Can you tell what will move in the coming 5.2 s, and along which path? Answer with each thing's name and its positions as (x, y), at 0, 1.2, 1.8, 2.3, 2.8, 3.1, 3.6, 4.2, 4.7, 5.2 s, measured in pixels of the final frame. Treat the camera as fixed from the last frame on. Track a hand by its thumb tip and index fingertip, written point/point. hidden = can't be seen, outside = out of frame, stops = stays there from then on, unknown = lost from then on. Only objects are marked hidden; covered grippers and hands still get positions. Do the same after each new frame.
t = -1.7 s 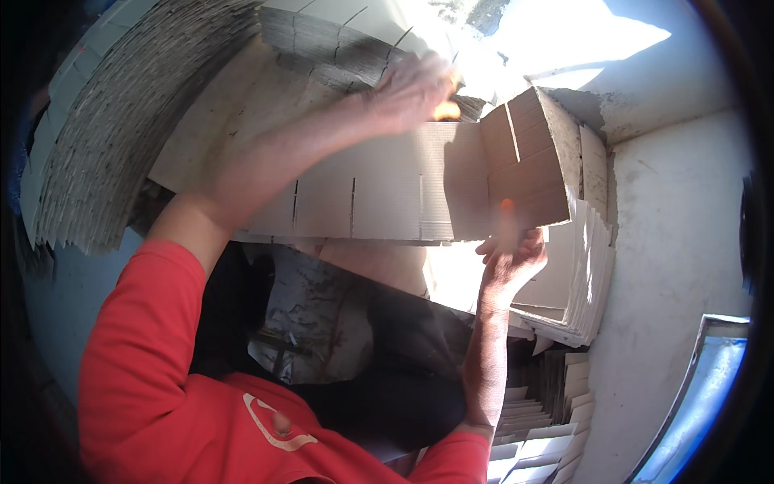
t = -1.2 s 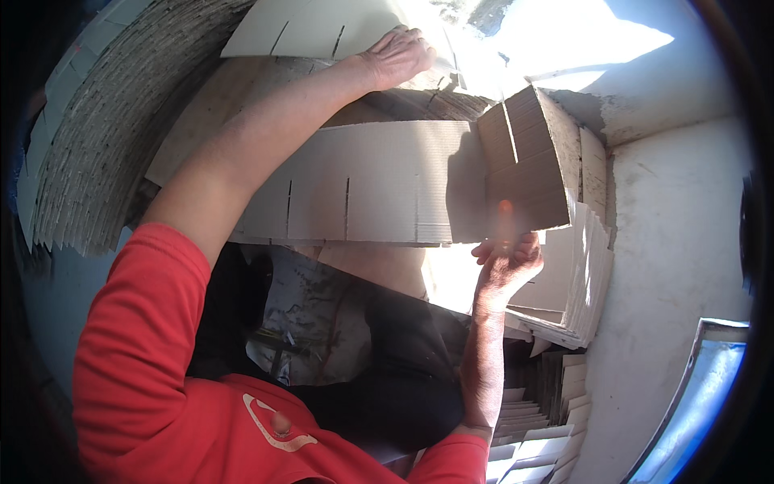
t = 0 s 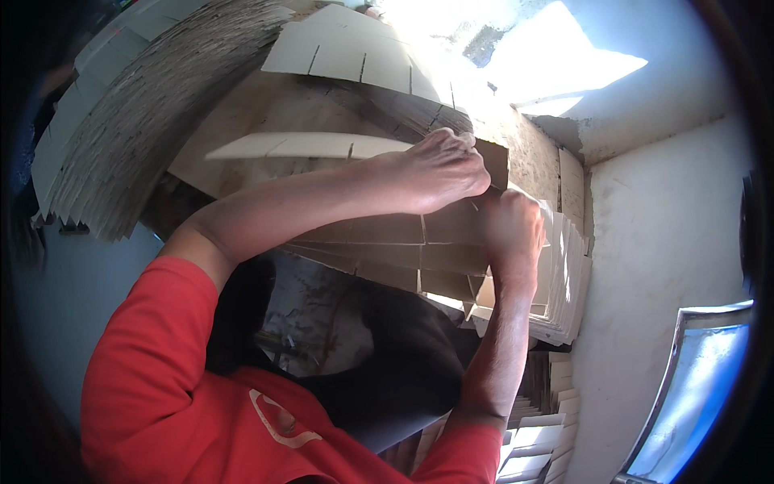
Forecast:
cardboard divider grid: (387, 236) (403, 196) (381, 197) (354, 183) (346, 179) (345, 175) (350, 172) (361, 177) (380, 199) (378, 199)
long slotted cardboard strip: (339, 146) (377, 141) (363, 139) (345, 132) (341, 121) (338, 120) (330, 102) (345, 110) (374, 141) (373, 140)
short slotted cardboard sheet: (542, 260) (522, 252) (571, 210) (494, 200) (463, 192) (455, 190) (435, 184) (415, 189) (424, 218) (425, 217)
left hand: (454, 176)/(448, 178) (406, 179)/(411, 160) (358, 236)/(353, 237) (375, 212)/(378, 198) (363, 191)/(358, 184) (366, 194)/(356, 184) (361, 105)/(362, 105) (365, 104)/(365, 105) (333, 218)/(348, 185) (317, 211)/(330, 181)
right hand: (499, 201)/(500, 212) (527, 287)/(548, 281) (601, 275)/(618, 257) (535, 269)/(564, 237) (506, 257)/(527, 222) (499, 269)/(512, 216) (467, 245)/(477, 186) (432, 252)/(434, 221) (534, 277)/(565, 274) (546, 289)/(562, 293)

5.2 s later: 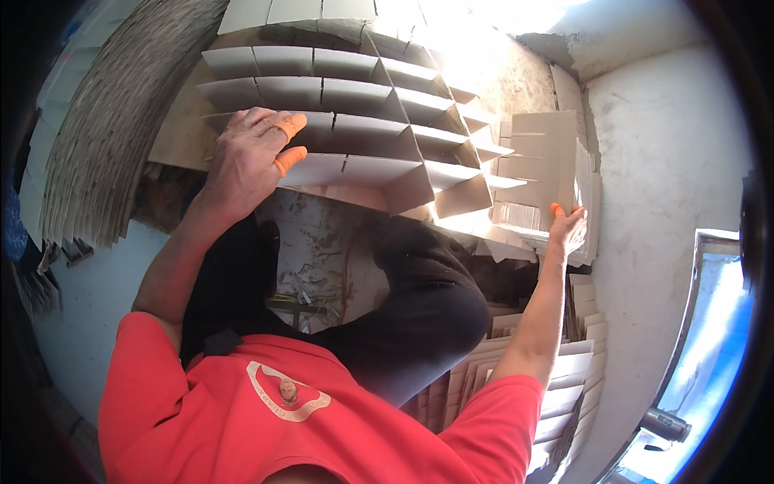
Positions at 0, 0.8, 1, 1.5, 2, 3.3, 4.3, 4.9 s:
cardboard divider grid: (357, 126) (262, 118) (265, 115) (258, 115) (258, 114) (341, 119) (227, 123) (238, 111)
short slotted cardboard sheet: (538, 167) (271, 82) (257, 85) (225, 92) (252, 96) (338, 120) hidden hidden
short slotted cardboard sheet: hidden hidden hidden hidden (516, 185) (605, 138) (210, 78) (209, 86)
left hand: (296, 152)/(301, 118) (311, 165)/(305, 168) (309, 166)/(318, 156) (311, 161)/(304, 166) (313, 160)/(318, 156) (280, 165)/(280, 124) (269, 153)/(274, 139) (274, 153)/(277, 140)
right hand: (558, 207)/(575, 211) (465, 113)/(486, 59) (463, 104)/(484, 53) (443, 107)/(461, 54) (385, 120)/(401, 69) (600, 182)/(607, 186) (327, 96)/(347, 29) (316, 106)/(319, 68)

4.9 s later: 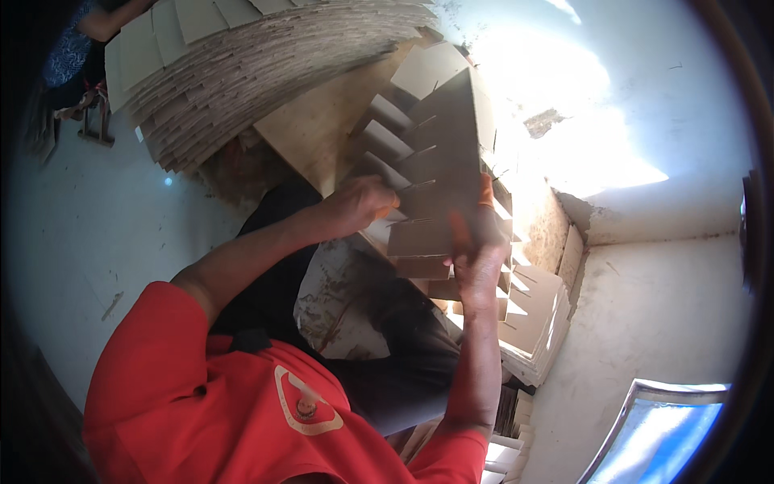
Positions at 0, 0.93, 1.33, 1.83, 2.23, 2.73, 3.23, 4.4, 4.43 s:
cardboard divider grid: (405, 175) (439, 199) (423, 191) outside outside outside hidden hidden hidden
short slotted cardboard sheet: (441, 169) (416, 182) hidden hidden hidden hidden hidden hidden hidden
short slotted cardboard sheet: (530, 309) (530, 309) (530, 309) (530, 309) (530, 309) (530, 308) (541, 309) (568, 252) (568, 252)
long slotted cardboard strip: (429, 70) (429, 70) (429, 70) (429, 70) (429, 70) (429, 70) (452, 104) (440, 121) (440, 123)
left hand: (385, 211)/(394, 203) (399, 205)/(425, 182) (425, 188)/(432, 178) (280, 2)/outside (264, 8)/outside (448, 155)/(468, 138) (487, 153)/(492, 143) (496, 173)/(510, 172) (495, 178)/(509, 176)
right hand: (461, 215)/(469, 186) (472, 206)/(515, 192) (460, 248)/(465, 235) (546, 287)/(562, 272) (540, 335)/(544, 332) (521, 328)/(541, 333) (554, 336)/(545, 345) (539, 268)/(536, 268) (538, 268)/(536, 268)

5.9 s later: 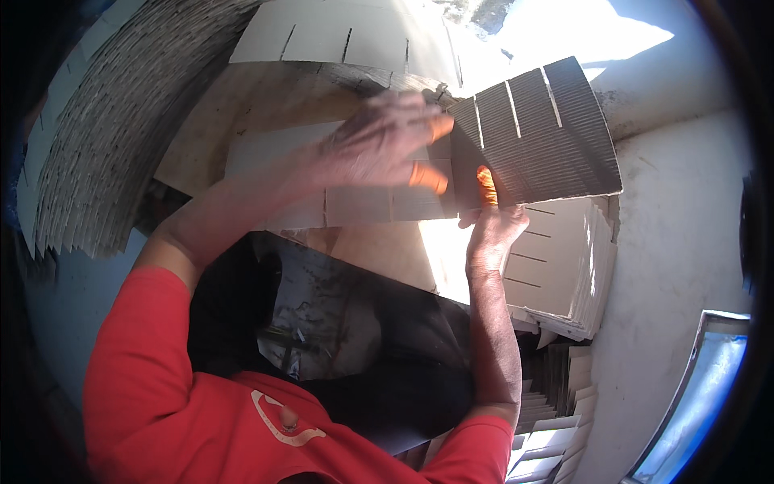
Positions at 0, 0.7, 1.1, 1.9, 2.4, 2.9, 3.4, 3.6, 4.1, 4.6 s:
short slotted cardboard sheet: (530, 139) (537, 127) (529, 131) (510, 141) (517, 141) (519, 144) (521, 150) (519, 151) (519, 150) (541, 149)
long slotted cardboard strip: (357, 36) (362, 72) (343, 158) (362, 170) (364, 176) (365, 210) hidden hidden hidden hidden
long slotted cardboard strip: hidden (366, 14) (366, 14) (344, 41) (355, 67) (364, 105) (373, 167) (378, 166) (385, 168) (377, 212)
long slotted cardboard strip: hidden hidden hidden hidden hidden (374, 17) (359, 15) (371, 28) (364, 46) (375, 84)
left hand: (432, 175)/(449, 125) (429, 137)/(445, 124) (423, 205)/(433, 191) (415, 68)/(418, 65) (424, 98)/(432, 89) (433, 160)/(445, 161) (423, 63)/(425, 37) (404, 61)/(410, 57) (436, 79)/(442, 73) (463, 139)/(479, 126)
right hand: (486, 178)/(485, 178) (486, 175)/(484, 175) (497, 188)/(496, 181) (478, 194)/(475, 187) (484, 195)/(481, 193) (506, 198)/(511, 190) (511, 198)/(513, 192) (504, 201)/(503, 199) (504, 201)/(502, 199) (527, 197)/(580, 183)

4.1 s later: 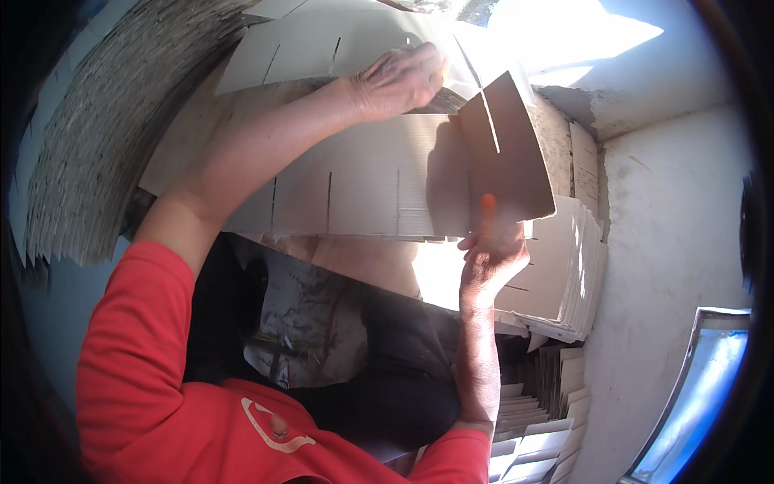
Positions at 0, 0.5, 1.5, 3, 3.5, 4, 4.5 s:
short slotted cardboard sheet: (505, 155) (528, 155) (488, 228) hidden hidden hidden (484, 222)
long slotted cardboard strip: (363, 179) (353, 227) (360, 210) (296, 203) (290, 160) (283, 153) (298, 153)
long slotted cardboard strip: (345, 51) (351, 93) (355, 157) (296, 140) (298, 122) (297, 117) (321, 127)
short slotted cardboard sheet: (542, 266) (542, 266) (542, 266) (497, 183) (489, 175) (448, 175) (425, 189)
left hand: (420, 83)/(426, 77) (446, 146)/(463, 132) (375, 249)/(406, 192) (364, 245)/(366, 230) (353, 188)/(337, 185) (354, 191)/(345, 186) (357, 185)/(343, 180)
right hand: (489, 208)/(487, 206) (513, 205)/(568, 189) (561, 225)/(582, 210) (536, 276)/(571, 235) (525, 271)/(562, 226) (465, 253)/(489, 192) (432, 273)/(433, 214)

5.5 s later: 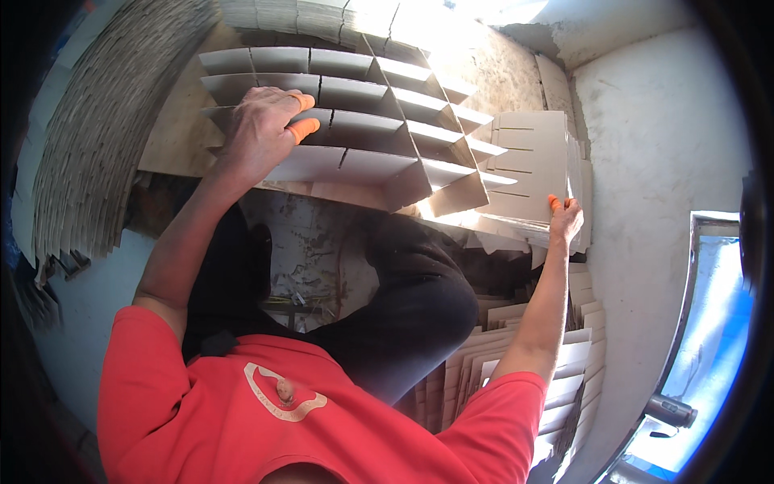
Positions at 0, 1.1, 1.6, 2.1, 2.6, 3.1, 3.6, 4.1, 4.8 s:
long slotted cardboard strip: (339, 94) (266, 86) (266, 87) (267, 81) (290, 90) (331, 98) (312, 93) hidden hidden
long slotted cardboard strip: (336, 64) (257, 58) (253, 60) (254, 55) (283, 59) (328, 65) (302, 61) hidden hidden
short slotted cardboard sheet: (526, 167) (359, 75) (348, 71) (320, 89) (324, 104) (335, 121) (325, 120) hidden hidden
short slotted cardboard sheet: hidden hidden hidden (508, 165) (508, 165) (522, 170) (582, 130) (262, 61) (220, 84)
left hand: (311, 126)/(309, 101) (314, 157)/(311, 156) (317, 153)/(316, 152) (316, 151)/(320, 146) (314, 159)/(318, 147) (298, 159)/(302, 125) (268, 153)/(267, 121) (264, 157)/(270, 146) (272, 152)/(275, 142)
right hand: (553, 195)/(562, 206) (434, 136)/(464, 70) (431, 124)/(448, 58) (390, 136)/(382, 74) (378, 169)/(384, 111) (531, 204)/(556, 197) (603, 178)/(614, 175) (389, 79)/(401, 38) (330, 95)/(340, 39)

